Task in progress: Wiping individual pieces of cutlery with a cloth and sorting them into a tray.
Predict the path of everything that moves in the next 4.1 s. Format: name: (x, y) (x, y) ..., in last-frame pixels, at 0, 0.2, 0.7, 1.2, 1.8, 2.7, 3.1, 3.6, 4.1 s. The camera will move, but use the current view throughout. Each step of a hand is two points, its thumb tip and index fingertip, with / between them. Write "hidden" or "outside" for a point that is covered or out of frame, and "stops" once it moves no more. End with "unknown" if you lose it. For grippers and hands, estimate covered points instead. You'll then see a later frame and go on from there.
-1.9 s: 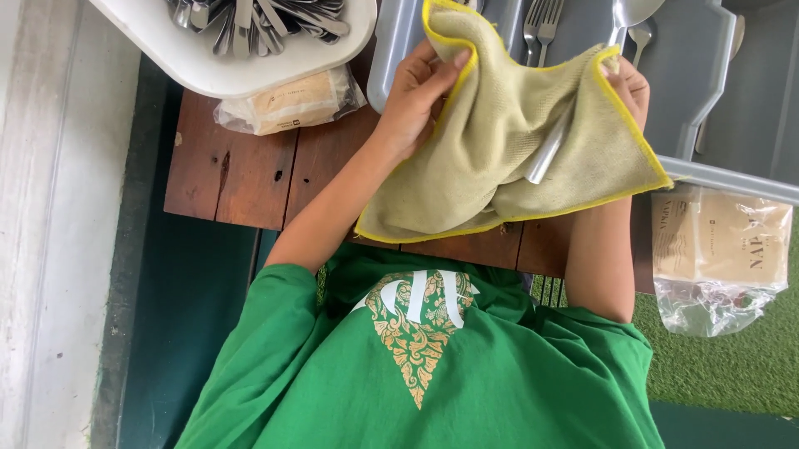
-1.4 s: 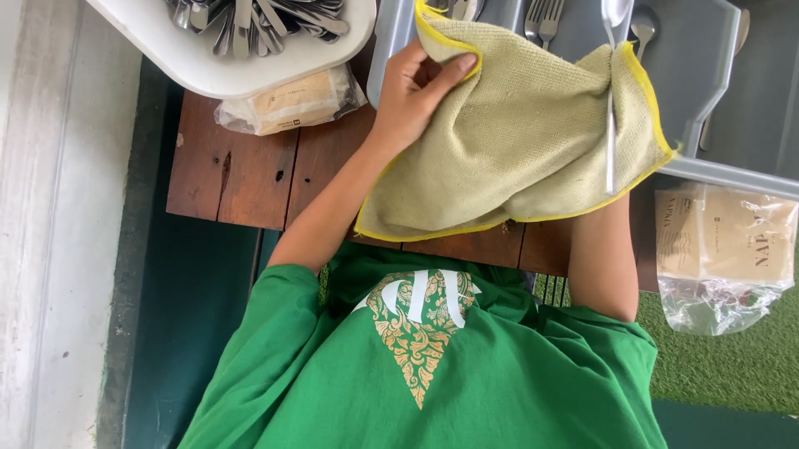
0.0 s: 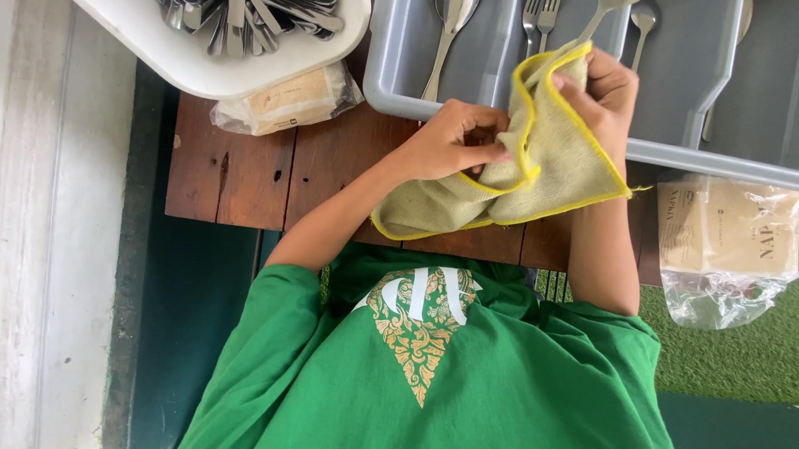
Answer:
beige cloth with yellow trim: (531, 168) (527, 175) (527, 173) (538, 156) (541, 123) (522, 151) stops
large steel spoon: (568, 69) (535, 78) (527, 95) (515, 113) (494, 78) (519, 157) stops
left hand: (511, 153)/(507, 153) (511, 157)/(503, 154) (516, 149)/(518, 142) (509, 164)/(515, 155) (496, 119)/(503, 104) (518, 192)/(522, 185) (520, 199)/(525, 189) (518, 202)/(523, 192) (515, 197)/(516, 192)
right hand: (546, 77)/(547, 87) (532, 86)/(537, 101) (533, 80)/(539, 109) (598, 55)/(555, 52) (654, 40)/(648, 92) (541, 105)/(563, 58) (560, 80)/(563, 88) (576, 74)/(576, 104) (576, 74)/(575, 96)

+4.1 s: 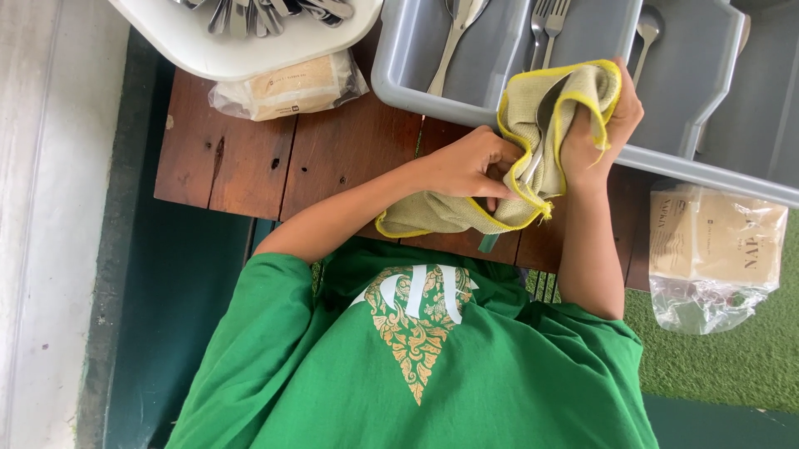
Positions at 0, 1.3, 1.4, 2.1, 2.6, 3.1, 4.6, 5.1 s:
beige cloth with yellow trim: (531, 156) (535, 159) (535, 154) (523, 165) (556, 145) (511, 168) (535, 152) (572, 142)
large steel spoon: (532, 162) (528, 158) (525, 149) (524, 134) (562, 121) (512, 141) (532, 131) (585, 119)
left hand: (520, 200)/(522, 194) (528, 174)/(526, 173) (528, 168)/(526, 166) (527, 153)/(526, 151) (527, 172)/(536, 171) (527, 147)/(523, 150) (532, 163)/(536, 160) (534, 188)/(541, 184)
right hand: (588, 81)/(586, 102) (583, 79)/(581, 97) (562, 88)/(574, 75) (556, 105)/(553, 90) (626, 61)/(606, 90) (562, 98)/(550, 114) (576, 83)/(575, 115) (652, 50)/(633, 92)

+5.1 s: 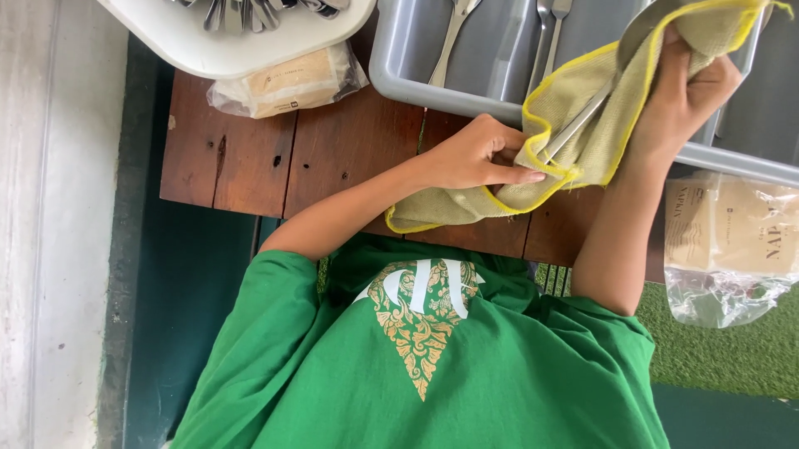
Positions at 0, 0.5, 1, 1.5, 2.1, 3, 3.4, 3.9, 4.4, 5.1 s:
beige cloth with yellow trim: (581, 131) (527, 154) (586, 132) (597, 130) (537, 146) (537, 144) (563, 135) (583, 129) (541, 141) (541, 144)
large steel spoon: (594, 106) (530, 125) (598, 106) (605, 109) (531, 120) (549, 119) (577, 113) (600, 110) (541, 116) (537, 122)
left hand: (541, 180)/(548, 176) (538, 148)/(537, 148) (531, 188)/(545, 174) (530, 179)/(532, 181) (531, 131)/(540, 130) (529, 156)/(537, 148) (514, 197)/(529, 183) (513, 200)/(527, 185) (527, 154)/(538, 141) (519, 158)/(532, 148)
right hand: (667, 29)/(647, 76) (585, 72)/(581, 103) (691, 24)/(660, 77) (677, 41)/(658, 58) (575, 69)/(584, 71) (675, 54)/(663, 30) (646, 64)/(626, 46) (701, 57)/(671, 47) (617, 84)/(605, 43) (608, 93)/(605, 59)

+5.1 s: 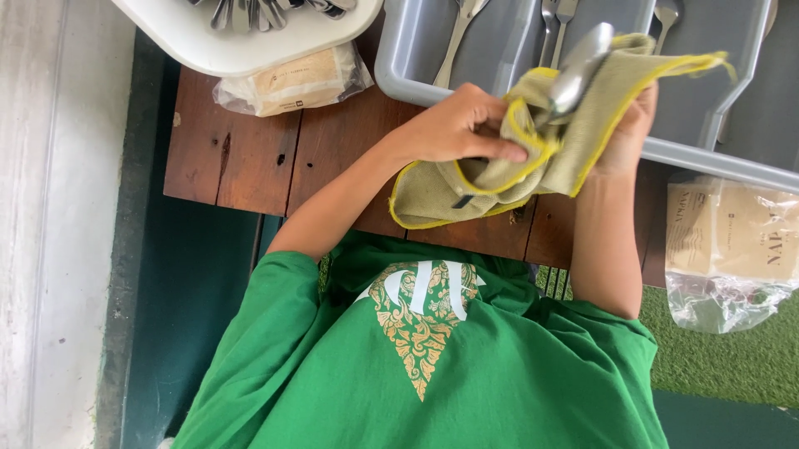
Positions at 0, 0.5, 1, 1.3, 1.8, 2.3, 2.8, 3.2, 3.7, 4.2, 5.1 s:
large steel spoon: (539, 125) (535, 117) (540, 122) (521, 132) (531, 135) (528, 144) (528, 141) (533, 133) (537, 136) (534, 125) (559, 78)
left hand: (521, 161)/(534, 151) (529, 146)/(528, 149) (527, 153)/(530, 155) (529, 156)/(521, 161) (533, 164)/(505, 167) (529, 156)/(519, 162) (525, 149)/(522, 155) (530, 152)/(519, 160) (521, 152)/(506, 161) (531, 143)/(534, 147) (530, 140)/(544, 137)
right hand: (611, 97)/(608, 63) (580, 96)/(593, 83) (603, 91)/(620, 63) (575, 105)/(589, 76) (586, 100)/(573, 101) (579, 96)/(581, 81) (561, 97)/(581, 81) (597, 85)/(598, 115) (604, 76)/(596, 114) (615, 139)/(598, 84) (636, 65)/(616, 86)

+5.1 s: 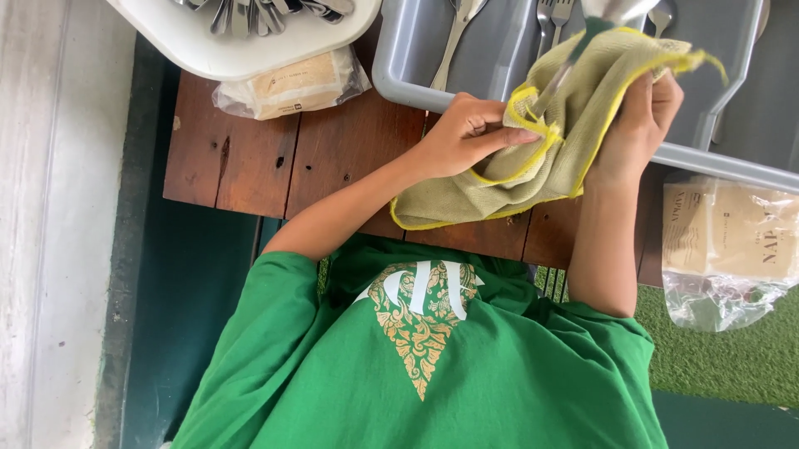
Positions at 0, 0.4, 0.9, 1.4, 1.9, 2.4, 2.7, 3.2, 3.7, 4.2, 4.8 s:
beige cloth with yellow trim: (556, 137) (547, 149) (547, 149) (536, 149) (535, 148) (535, 130) (491, 142) (491, 124) (484, 135) (468, 134) (449, 138)
large steel spoon: (558, 77) (581, 104) (575, 102) (558, 111) (537, 132) (510, 80) (491, 66) (472, 42) (478, 60) (485, 74) (468, 83)
left hand: (531, 139)/(544, 137) (540, 165)/(540, 174) (539, 166)/(530, 173) (535, 167)/(531, 165) (536, 169)/(500, 177) (512, 98)/(519, 97) (487, 61)/(497, 48) (454, 21)/(467, 33) (458, 24)/(471, 37) (449, 14)/(439, 24) (461, 26)/(455, 14)
right hand: (635, 64)/(615, 86) (587, 102)/(597, 114) (582, 96)/(591, 112) (570, 91)/(568, 101) (566, 94)/(580, 70) (608, 83)/(607, 93) (518, 131)/(543, 144) (559, 91)/(560, 108) (508, 133)/(514, 135) (528, 169)/(534, 161) (482, 197)/(477, 192)

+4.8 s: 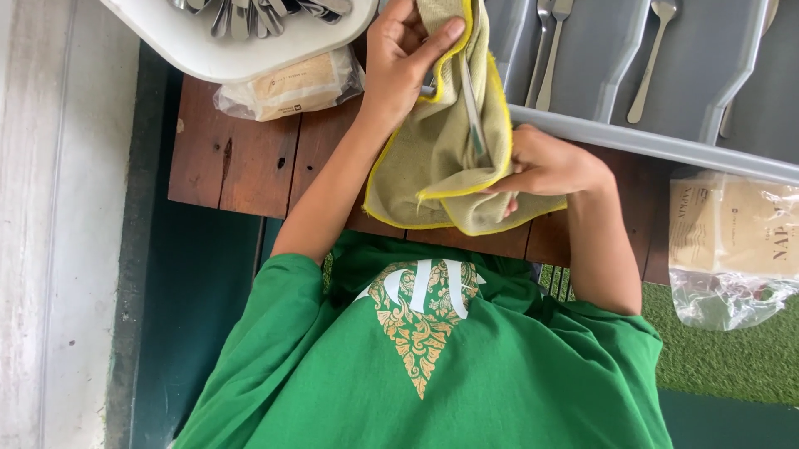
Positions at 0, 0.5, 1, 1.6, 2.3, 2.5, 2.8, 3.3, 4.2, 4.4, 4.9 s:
beige cloth with yellow trim: (449, 137) (436, 139) (469, 119) (458, 127) (465, 127) (461, 130) (468, 144) (485, 136) (502, 127) (505, 127) (490, 120)
large steel spoon: (467, 81) (452, 87) (518, 55) (503, 61) (512, 64) (489, 76) (487, 87) (497, 79) (543, 77) (566, 72) (525, 37)
left hand: (459, 24)/(453, 12) outside/(409, 31) outside (404, 70)/(399, 81) (381, 104)/(376, 118) (380, 105)/(375, 120) outside/(462, 31) outside/(493, 20) (578, 22)/(532, 43) (585, 55)/(591, 39) (571, 13)/(562, 11)
right hand: (483, 196)/(479, 191) (460, 183)/(454, 184) (492, 157)/(479, 171) (491, 159)/(476, 168) (504, 170)/(489, 184) (492, 179)/(497, 202) (483, 164)/(491, 187) (484, 139)/(472, 148) (528, 117)/(524, 133) (552, 99)/(552, 121) (531, 110)/(515, 116)

